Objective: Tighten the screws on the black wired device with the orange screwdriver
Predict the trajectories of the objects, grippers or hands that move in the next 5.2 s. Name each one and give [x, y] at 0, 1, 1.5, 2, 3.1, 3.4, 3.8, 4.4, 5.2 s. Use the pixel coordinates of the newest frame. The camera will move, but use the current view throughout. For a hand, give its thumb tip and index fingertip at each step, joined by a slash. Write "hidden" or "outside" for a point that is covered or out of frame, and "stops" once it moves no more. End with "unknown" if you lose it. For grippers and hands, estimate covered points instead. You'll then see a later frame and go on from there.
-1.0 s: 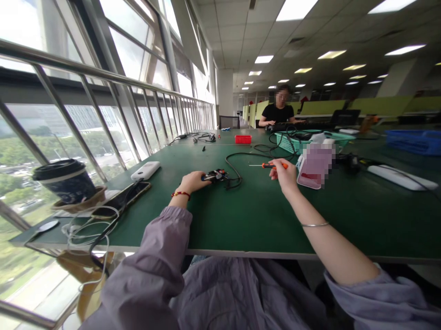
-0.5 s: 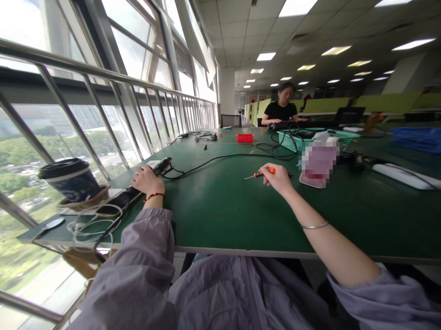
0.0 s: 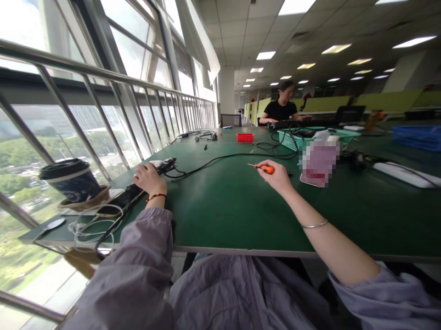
orange screwdriver: [263, 168] [262, 173] [261, 174] [261, 174] [259, 176] stops
black wired device: [161, 169] [240, 183] stops
left hand: [153, 174]/[154, 167] [206, 169]/[205, 166] [187, 175]/[177, 172] [189, 178]/[189, 179] [193, 177]/[196, 179] [196, 174]/[199, 175] [233, 167]/[236, 166] [247, 180]/[252, 180] [236, 176]/[238, 172]
right hand: [259, 170]/[258, 169] [256, 177]/[254, 171] [256, 179]/[254, 173] [257, 179]/[254, 172] [254, 181]/[252, 176] [253, 184]/[252, 176] [251, 184]/[250, 175] [255, 182]/[251, 176] [256, 182]/[251, 176]

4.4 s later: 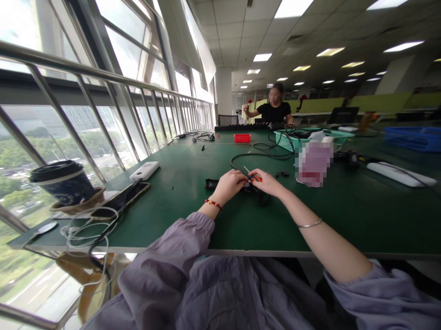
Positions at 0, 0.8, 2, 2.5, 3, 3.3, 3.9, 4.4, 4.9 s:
left hand: [245, 180]/[249, 181] [233, 177]/[235, 173] [191, 179]/[193, 180] [244, 177]/[247, 174] [248, 185]/[251, 186] stops

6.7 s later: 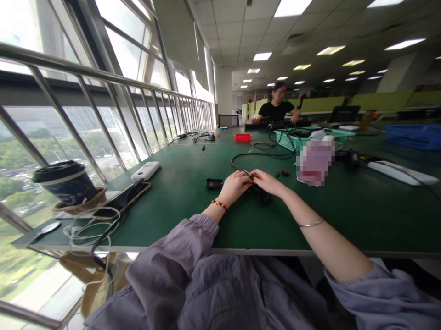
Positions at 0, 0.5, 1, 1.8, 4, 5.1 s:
orange screwdriver: [252, 177] [253, 176] [254, 177] [277, 166] [271, 169] [270, 168]
left hand: [250, 185]/[252, 185] [252, 184]/[251, 184] [251, 190]/[251, 187] [235, 185]/[229, 180] stops
right hand: [254, 179]/[249, 177] [254, 179]/[249, 177] [253, 180]/[248, 177] [278, 154]/[279, 161] [267, 158]/[268, 161] [266, 159]/[268, 157]

